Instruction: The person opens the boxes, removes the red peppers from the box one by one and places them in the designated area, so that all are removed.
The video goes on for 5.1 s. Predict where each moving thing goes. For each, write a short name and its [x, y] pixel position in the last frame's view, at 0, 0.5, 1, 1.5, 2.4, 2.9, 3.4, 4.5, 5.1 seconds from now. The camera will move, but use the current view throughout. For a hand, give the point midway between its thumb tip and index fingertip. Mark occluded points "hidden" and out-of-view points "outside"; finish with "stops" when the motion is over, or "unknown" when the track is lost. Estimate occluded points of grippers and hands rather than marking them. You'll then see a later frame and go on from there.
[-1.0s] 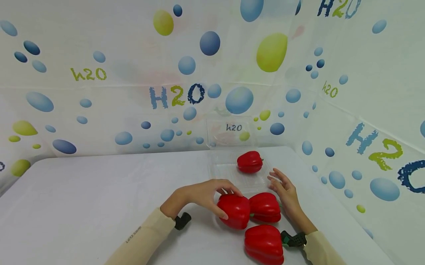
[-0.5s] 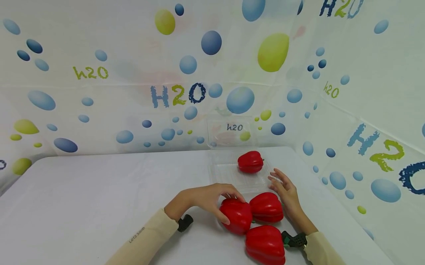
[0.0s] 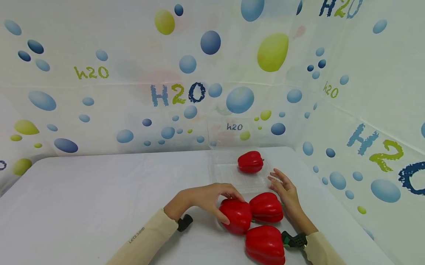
red bell pepper: [235, 216] [234, 217] [237, 209] [236, 206] stops
left hand: [232, 211] [235, 211] [240, 198] [237, 191] [233, 178] [229, 173] [232, 169] [234, 158] [235, 154]
right hand: [268, 174] [270, 174] [270, 166] [268, 165] stops

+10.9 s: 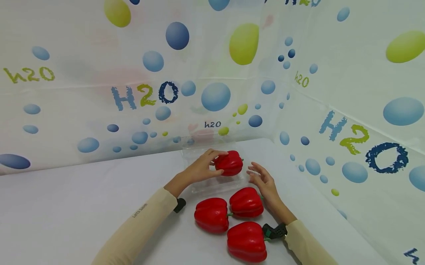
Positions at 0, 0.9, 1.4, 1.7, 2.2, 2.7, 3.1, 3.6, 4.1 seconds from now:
red bell pepper: [229, 163] [231, 162] [230, 166] [229, 167] [230, 170] [231, 176] [230, 180] [230, 184] [230, 190]
left hand: [220, 163] [221, 164] [220, 167] [219, 168] [219, 172] [220, 178] [220, 182] [219, 187] [218, 193]

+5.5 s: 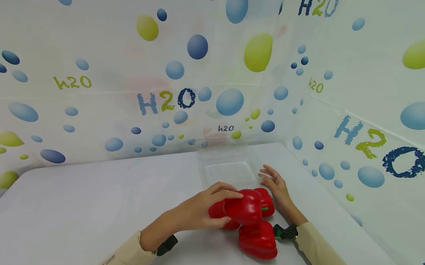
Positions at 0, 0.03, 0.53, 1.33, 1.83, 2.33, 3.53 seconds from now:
red bell pepper: [243, 207] [242, 208] [240, 215] [237, 228] [233, 235] [228, 236] hidden
left hand: [229, 211] [229, 212] [228, 218] [225, 232] [219, 237] [214, 238] unknown

